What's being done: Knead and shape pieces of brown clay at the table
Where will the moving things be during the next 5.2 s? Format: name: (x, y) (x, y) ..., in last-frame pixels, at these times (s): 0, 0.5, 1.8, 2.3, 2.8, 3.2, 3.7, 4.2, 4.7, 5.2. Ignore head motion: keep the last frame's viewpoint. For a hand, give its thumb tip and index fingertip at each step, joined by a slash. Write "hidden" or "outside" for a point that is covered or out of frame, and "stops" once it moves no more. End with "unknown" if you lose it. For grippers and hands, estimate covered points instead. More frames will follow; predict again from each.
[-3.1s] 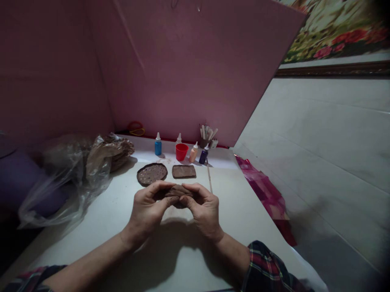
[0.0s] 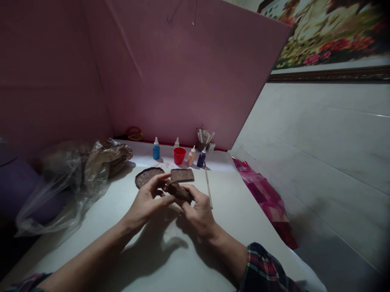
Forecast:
lump of brown clay: (178, 191) (176, 198) (175, 198) (173, 196) (177, 196) (177, 199) (172, 194) stops
left hand: (175, 195)/(173, 177) (175, 198)/(176, 194) (176, 197)/(175, 196) (173, 191)/(173, 184) (174, 195)/(176, 191) (173, 195)/(175, 184) (167, 185)/(168, 184) (173, 193)/(168, 193) (169, 185)/(173, 189) (172, 186)/(174, 192)

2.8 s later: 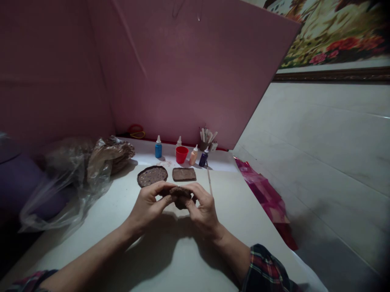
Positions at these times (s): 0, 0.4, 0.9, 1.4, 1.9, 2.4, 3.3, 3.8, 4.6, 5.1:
lump of brown clay: (180, 195) (180, 198) (175, 193) (177, 195) (176, 195) (175, 196) (172, 196) (177, 198) (181, 195) (177, 195)
left hand: (178, 195)/(179, 190) (176, 194)/(178, 183) (170, 184)/(171, 183) (177, 193)/(171, 192) (173, 184)/(176, 188) (175, 185)/(176, 191) (170, 180)/(177, 182) (179, 193)/(183, 190) (177, 190)/(183, 183) (180, 196)/(181, 189)
right hand: (183, 197)/(178, 190) (184, 194)/(179, 190) (179, 198)/(181, 182) (180, 197)/(177, 187) (182, 195)/(178, 185) (180, 197)/(176, 187) (179, 199)/(175, 185) (179, 201)/(177, 188) (183, 193)/(181, 186) (179, 202)/(178, 184)

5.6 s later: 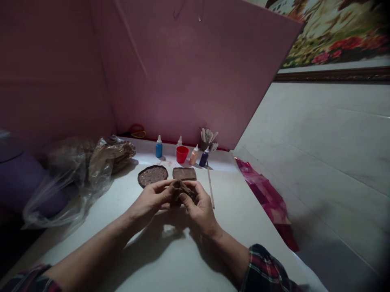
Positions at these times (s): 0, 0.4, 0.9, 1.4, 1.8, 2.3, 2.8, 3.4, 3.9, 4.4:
left hand: (175, 184)/(181, 182) (176, 189)/(183, 183) (180, 196)/(182, 188) (176, 188)/(178, 181) (178, 192)/(182, 184) (178, 187)/(179, 186) (179, 190)/(181, 185) (180, 188)/(182, 182) (181, 196)/(184, 188) (184, 207)/(178, 184)
right hand: (181, 193)/(182, 184) (186, 192)/(179, 184) (180, 198)/(176, 184) (186, 187)/(177, 185) (176, 196)/(178, 188) (175, 204)/(178, 188) (180, 190)/(177, 186) (183, 189)/(177, 189) (189, 184)/(178, 185) (179, 193)/(178, 189)

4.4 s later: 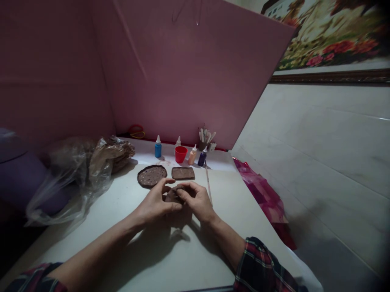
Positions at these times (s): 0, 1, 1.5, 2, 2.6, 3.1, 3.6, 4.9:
lump of brown clay: (174, 195) (176, 192) (175, 195) (181, 186) (175, 195) (179, 188) (178, 188) (170, 179)
left hand: (182, 204)/(176, 183) (180, 190)/(180, 185) (179, 189)/(181, 186) (167, 175)/(165, 170) (154, 169)/(154, 168) (156, 171)/(155, 169) (161, 177)/(160, 176) (143, 168)/(142, 167)
right hand: (177, 190)/(176, 187) (180, 188)/(179, 186) (179, 188)/(178, 188) (189, 180)/(188, 181) (179, 190)/(177, 187) (183, 187)/(182, 182) (183, 184)/(182, 181) (173, 179)/(168, 174)

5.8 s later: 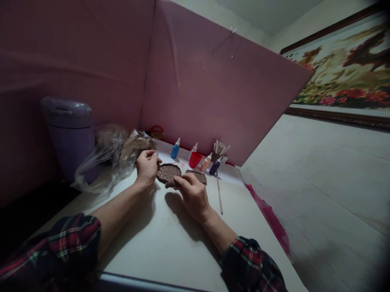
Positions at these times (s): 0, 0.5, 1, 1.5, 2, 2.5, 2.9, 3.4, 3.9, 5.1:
lump of brown clay: (172, 183) (169, 184) (168, 200) (173, 205) (207, 183) (197, 183) (190, 178) (187, 183) (195, 200) (193, 192)
left hand: (159, 153)/(157, 153) (160, 156)/(159, 155) (160, 156)/(159, 155) (162, 158)/(160, 156) (184, 168)/(183, 171) (183, 168)/(182, 170) (182, 169)/(181, 170) (181, 167)/(181, 168) (181, 167)/(180, 168) (198, 186)/(197, 189)
right hand: (176, 185)/(171, 180) (173, 185)/(168, 180) (173, 197)/(166, 193) (180, 203)/(174, 197) (210, 181)/(208, 175) (199, 183)/(195, 179) (192, 182)/(189, 176) (190, 186)/(186, 178) (198, 196)/(195, 192) (197, 187)/(194, 184)

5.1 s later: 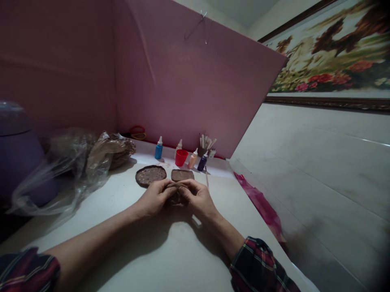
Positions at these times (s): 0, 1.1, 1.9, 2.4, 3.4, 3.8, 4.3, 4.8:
right hand: (179, 188)/(177, 185) (182, 185)/(181, 184) (181, 189)/(179, 188) (184, 183)/(183, 178) (185, 184)/(180, 174) (181, 186)/(177, 187) (183, 183)/(182, 188) (188, 178)/(178, 185)

